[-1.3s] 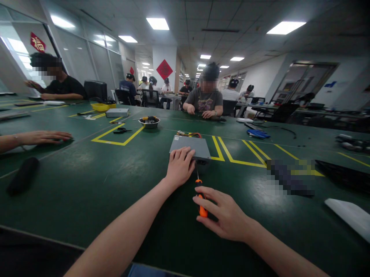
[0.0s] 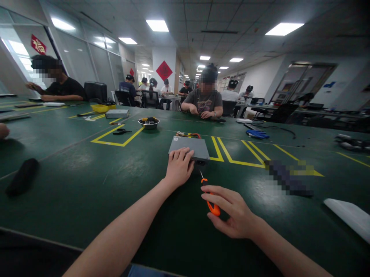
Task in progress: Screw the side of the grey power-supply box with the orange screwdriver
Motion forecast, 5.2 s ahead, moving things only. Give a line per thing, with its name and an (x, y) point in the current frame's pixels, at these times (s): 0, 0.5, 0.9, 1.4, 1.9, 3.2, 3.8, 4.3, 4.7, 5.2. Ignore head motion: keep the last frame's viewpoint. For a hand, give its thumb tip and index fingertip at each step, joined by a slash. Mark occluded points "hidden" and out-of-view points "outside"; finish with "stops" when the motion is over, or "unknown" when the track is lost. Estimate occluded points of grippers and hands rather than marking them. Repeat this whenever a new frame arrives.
orange and black screwdriver: (209, 194) (217, 191) (210, 194) stops
right hand: (212, 213)/(203, 198) (218, 209)/(210, 197) (208, 217)/(202, 200) (210, 224)/(203, 207) (212, 219)/(205, 202) (210, 219)/(211, 205) (210, 220)/(205, 201) (208, 222)/(199, 203) (210, 220)/(202, 204) (211, 222)/(200, 202)

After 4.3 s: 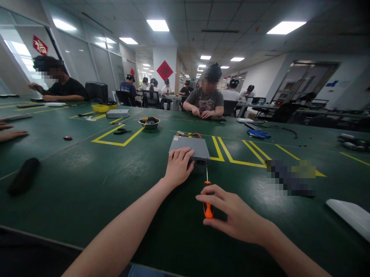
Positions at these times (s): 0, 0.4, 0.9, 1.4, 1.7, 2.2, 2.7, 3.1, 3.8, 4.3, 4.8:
orange and black screwdriver: (208, 194) (209, 194) (209, 194) (210, 192) (212, 191) (212, 190) (213, 191) (210, 194) (207, 197) (200, 196) (199, 195)
right hand: (208, 222)/(199, 202) (210, 220)/(202, 204) (211, 221)/(200, 202) (211, 217)/(202, 198) (211, 218)/(210, 199) (212, 214)/(209, 195) (212, 214)/(208, 195) (205, 222)/(209, 204) (207, 220)/(204, 207) (200, 220)/(196, 206) (199, 219)/(195, 206)

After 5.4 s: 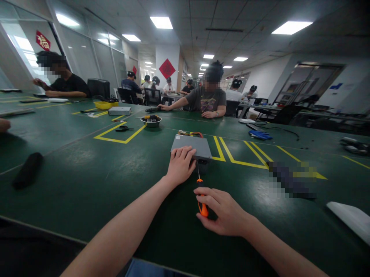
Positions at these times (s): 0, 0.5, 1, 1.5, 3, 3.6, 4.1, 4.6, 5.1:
right hand: (201, 215)/(196, 202) (203, 205)/(207, 197) (201, 186)/(203, 192) (204, 183)/(203, 188) (203, 183)/(196, 188) (201, 183)/(200, 188) (201, 182)/(200, 188) (202, 183)/(196, 188) (203, 182)/(196, 187)

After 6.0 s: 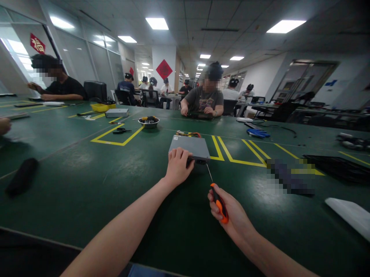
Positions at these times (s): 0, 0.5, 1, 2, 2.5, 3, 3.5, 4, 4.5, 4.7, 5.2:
right hand: (213, 186)/(212, 193) (213, 185)/(211, 192) (214, 185)/(209, 189) (211, 188)/(204, 189) (212, 188)/(204, 188) (210, 186)/(205, 189) (211, 186)/(209, 191) (212, 186)/(210, 190) (210, 183)/(210, 190) (209, 183)/(205, 188) (211, 184)/(205, 186)

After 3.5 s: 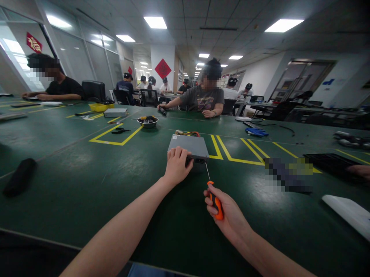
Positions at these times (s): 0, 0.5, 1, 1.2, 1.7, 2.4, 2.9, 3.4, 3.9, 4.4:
orange and black screwdriver: (214, 195) (215, 195) (213, 195) (208, 193) (212, 194) (211, 195) (204, 197) (202, 193) stops
right hand: (210, 185)/(208, 189) (211, 184)/(209, 189) (208, 182)/(209, 189) (208, 182)/(204, 186) (210, 182)/(204, 185) (209, 182)/(206, 188) (204, 185)/(196, 192) (202, 181)/(195, 189) (202, 182)/(195, 188) (199, 179)/(198, 185)

